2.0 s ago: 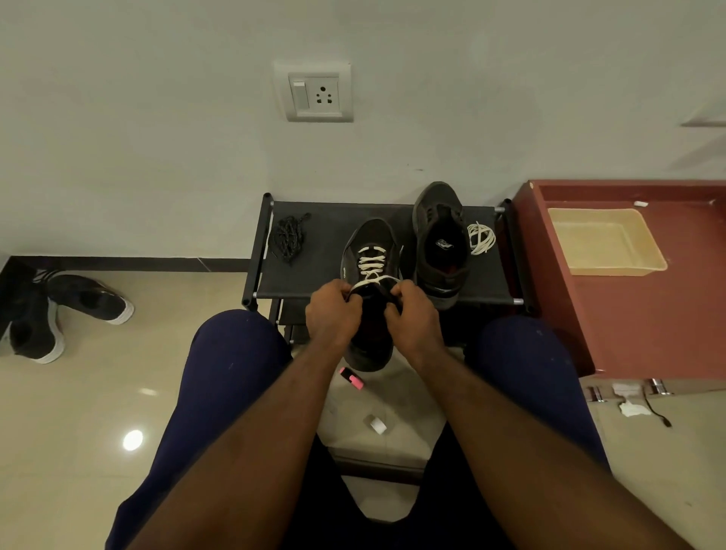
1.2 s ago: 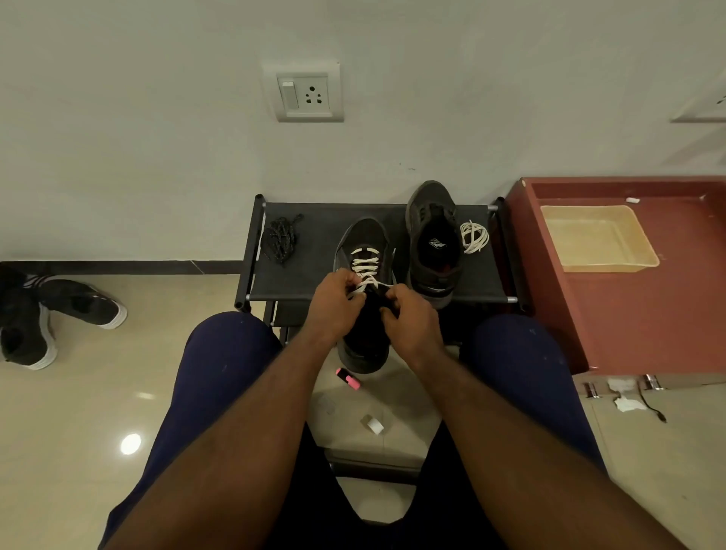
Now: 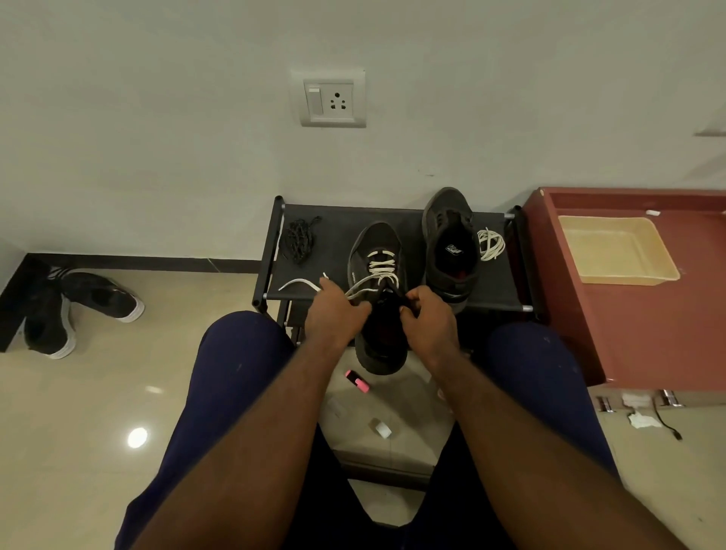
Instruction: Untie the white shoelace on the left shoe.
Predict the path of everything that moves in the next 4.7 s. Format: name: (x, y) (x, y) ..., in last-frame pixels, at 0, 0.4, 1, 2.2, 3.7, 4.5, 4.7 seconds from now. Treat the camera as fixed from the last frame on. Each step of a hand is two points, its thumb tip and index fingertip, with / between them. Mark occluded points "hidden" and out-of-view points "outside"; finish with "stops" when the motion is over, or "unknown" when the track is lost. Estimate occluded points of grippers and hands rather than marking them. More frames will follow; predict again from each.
black sneaker: (379, 299) (380, 299) (383, 303) (385, 318) stops
white shoelace: (374, 276) (379, 277) (391, 280) stops
left hand: (367, 304)/(332, 287) (369, 320)/(358, 318) (366, 323)/(360, 327) (364, 305)/(360, 320) (374, 305)/(376, 308) (380, 298)/(377, 299) (379, 297)/(375, 304)
right hand: (402, 309)/(405, 300) (385, 304)/(393, 288) (436, 261)/(438, 269) (410, 305)/(410, 311) (385, 306)/(382, 301) (392, 302)/(394, 311) (393, 298)/(395, 304)

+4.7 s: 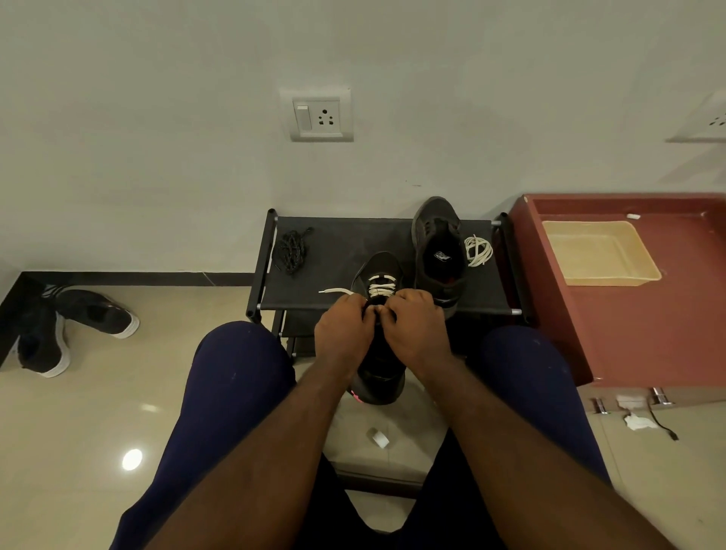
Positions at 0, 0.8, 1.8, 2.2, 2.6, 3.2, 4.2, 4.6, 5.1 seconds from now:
right hand: (383, 304)/(385, 310) (389, 312)/(384, 315) (388, 308)/(381, 309) (406, 298)/(403, 301) (388, 296)/(389, 304) (390, 308)/(385, 308) (409, 284)/(405, 295) (401, 229)/(394, 234) (392, 340)/(390, 313)

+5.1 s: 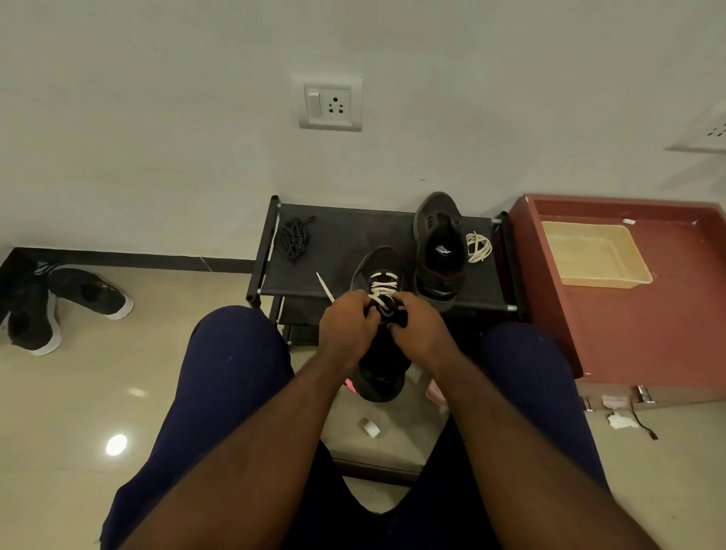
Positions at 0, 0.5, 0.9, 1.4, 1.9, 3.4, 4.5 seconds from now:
left hand: (373, 305)/(368, 310) (372, 301)/(370, 297) (394, 308)/(388, 298) (374, 293)/(375, 296) (390, 305)/(390, 290) (387, 297)/(386, 291) (363, 283)/(369, 281)
right hand: (391, 329)/(390, 303) (401, 314)/(401, 309) (401, 312)/(397, 309) (403, 311)/(411, 311) (403, 311)/(404, 310) (412, 312)/(408, 315) (401, 314)/(401, 312)

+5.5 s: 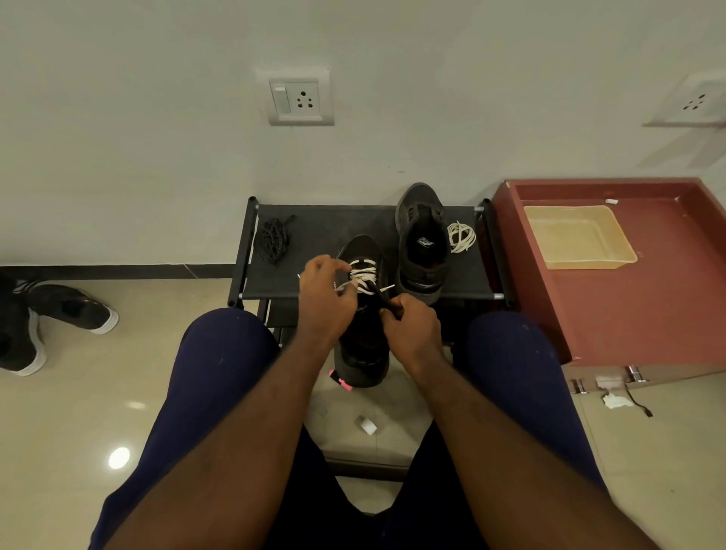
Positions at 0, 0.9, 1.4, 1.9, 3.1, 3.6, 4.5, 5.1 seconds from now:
white shoelace: (362, 278) (358, 278) (367, 278) (366, 285) (361, 288) (359, 292) stops
left hand: (351, 284)/(350, 273) (348, 290)/(341, 292) (376, 278)/(360, 311) (359, 281)/(362, 316) (347, 309)/(349, 321) (347, 321)/(348, 319) (346, 326)/(347, 325) (346, 325)/(349, 325)
right hand: (384, 309)/(387, 308) (383, 310)/(387, 306) (385, 311)/(387, 309) (386, 315)/(384, 301) (380, 320)/(383, 313) (370, 306)/(368, 313) (394, 281)/(390, 290) (387, 284)/(383, 290)

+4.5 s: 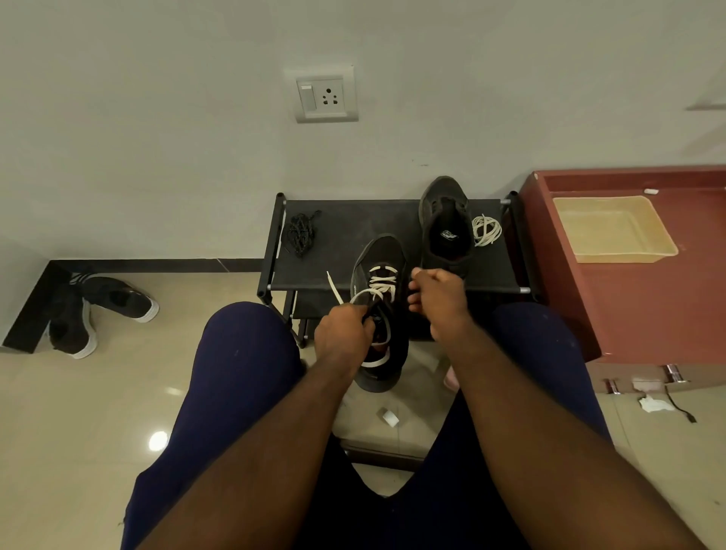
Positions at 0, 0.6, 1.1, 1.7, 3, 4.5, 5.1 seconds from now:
right hand: (416, 273)/(412, 281) (409, 276)/(405, 281) (399, 293)/(396, 299) (395, 297)/(395, 304) (435, 265)/(426, 275) (395, 295)/(393, 296) (412, 272)/(414, 234)

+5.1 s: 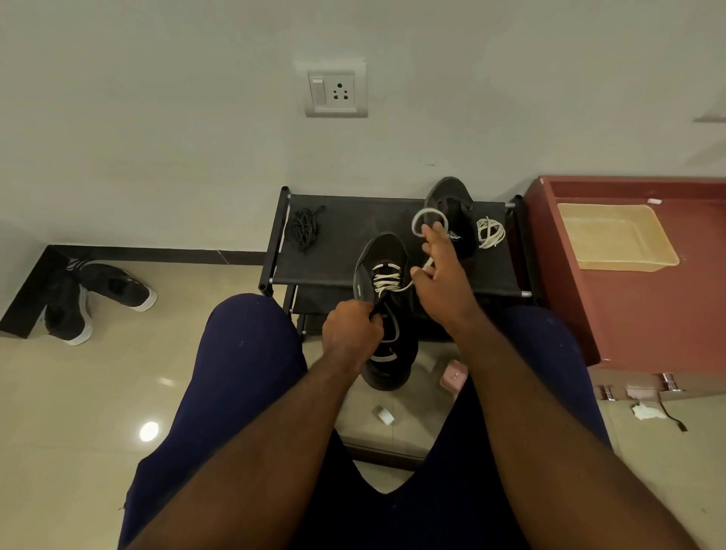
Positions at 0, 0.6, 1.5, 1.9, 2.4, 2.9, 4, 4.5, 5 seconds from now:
left hand: (375, 311)/(376, 317) (379, 298)/(377, 320) (352, 278)/(358, 279) (381, 298)/(382, 301) (376, 305)/(380, 304) (361, 285)/(369, 288) (382, 291)/(378, 304) (386, 297)/(380, 307) (357, 271)/(354, 268)
right hand: (417, 271)/(420, 234) (412, 315)/(411, 304) (410, 323)/(407, 305) stops

